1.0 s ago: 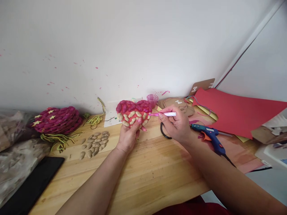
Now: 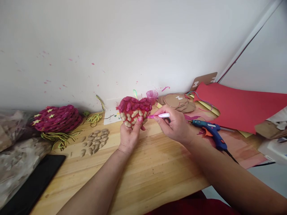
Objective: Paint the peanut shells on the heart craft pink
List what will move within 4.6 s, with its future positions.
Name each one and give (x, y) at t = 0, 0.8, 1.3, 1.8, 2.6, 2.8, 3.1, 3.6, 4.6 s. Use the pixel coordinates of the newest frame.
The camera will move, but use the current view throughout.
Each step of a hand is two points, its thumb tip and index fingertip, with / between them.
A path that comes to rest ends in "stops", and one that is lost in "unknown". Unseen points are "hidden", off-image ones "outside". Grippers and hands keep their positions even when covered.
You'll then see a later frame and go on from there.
white and pink paintbrush: (159, 116) (162, 111) (163, 111) (163, 110) (167, 106) stops
left hand: (143, 116)/(144, 125) (145, 117)/(145, 125) (143, 117)/(144, 125) (143, 117)/(141, 121) (141, 115)/(137, 117) (140, 115)/(135, 119) (136, 113)/(133, 119) (138, 115)/(135, 119) (137, 113)/(133, 120)
right hand: (156, 115)/(157, 116) (159, 112)/(160, 112) (160, 111)/(161, 112) (161, 109)/(162, 109) (164, 104)/(167, 105) (167, 101)/(169, 103) (168, 100)/(169, 103) (169, 100)/(170, 103) (167, 103)/(169, 105)

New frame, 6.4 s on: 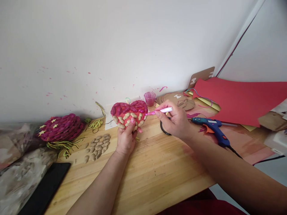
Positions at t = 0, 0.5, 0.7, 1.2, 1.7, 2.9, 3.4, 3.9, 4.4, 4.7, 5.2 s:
left hand: (138, 118)/(135, 121) (137, 118)/(133, 123) (137, 118)/(132, 124) (134, 117)/(132, 123) (134, 116)/(131, 123) (133, 119)/(130, 122) stops
right hand: (156, 112)/(158, 112) (158, 107)/(162, 107) (159, 105)/(162, 106) (160, 103)/(164, 104) (158, 111)/(159, 111) (157, 110)/(158, 110) (157, 111)/(160, 109) (158, 107)/(162, 107) (158, 105)/(162, 106) (159, 105)/(162, 106) (158, 108)/(160, 108)

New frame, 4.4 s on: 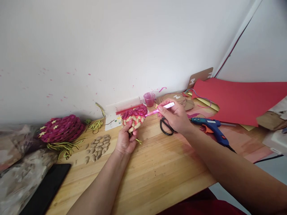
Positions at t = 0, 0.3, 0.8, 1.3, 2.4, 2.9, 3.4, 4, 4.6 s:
white and pink paintbrush: (160, 110) (160, 109) (159, 110) (160, 109) (161, 109) (161, 109) (162, 109) (156, 114) (155, 115)
right hand: (158, 106)/(161, 107) (158, 105)/(161, 107) (157, 109)/(159, 109) (158, 107)/(161, 108) (159, 107)/(161, 108) (159, 107)/(162, 107) (159, 106)/(161, 107) (154, 114)/(156, 114) (153, 115)/(155, 114)

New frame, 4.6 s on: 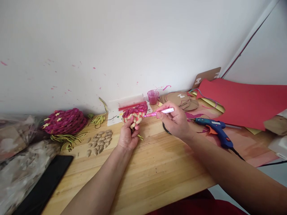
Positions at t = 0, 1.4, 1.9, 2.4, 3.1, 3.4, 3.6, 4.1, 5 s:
heart craft covered in peanut shells: (135, 114) (135, 114) (135, 114) (134, 115) (132, 113) (132, 113) (131, 114) (129, 112) (129, 112)
white and pink paintbrush: (160, 113) (160, 112) (161, 111) (160, 110) (159, 112) (160, 110) (159, 112) (166, 96) (156, 89)
right hand: (157, 112)/(159, 111) (159, 111)/(159, 111) (158, 111)/(159, 111) (157, 112)/(158, 111) (156, 110)/(158, 111) (158, 111)/(158, 112) (159, 111)/(159, 111) (163, 93)/(166, 94) (152, 92)/(155, 93)

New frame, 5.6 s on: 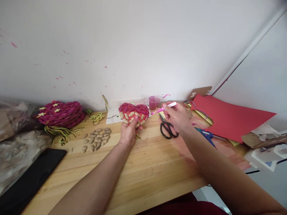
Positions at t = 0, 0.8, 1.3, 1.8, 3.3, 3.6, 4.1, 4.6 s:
white and pink paintbrush: (164, 108) (161, 115) (161, 116) hidden (163, 115) (163, 115) (162, 118) (159, 120)
right hand: (164, 102)/(166, 106) (159, 115)/(160, 115) (159, 116)/(160, 115) unknown

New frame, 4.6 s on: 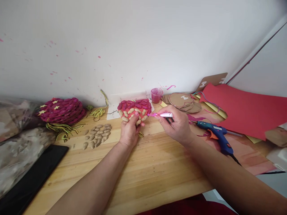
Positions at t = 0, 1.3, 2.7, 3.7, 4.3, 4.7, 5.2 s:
white and pink paintbrush: (161, 115) (162, 114) hidden (169, 108) (164, 110) stops
left hand: (141, 111)/(137, 115) (141, 111)/(138, 115) (140, 110)/(137, 115) (146, 113)/(142, 114) stops

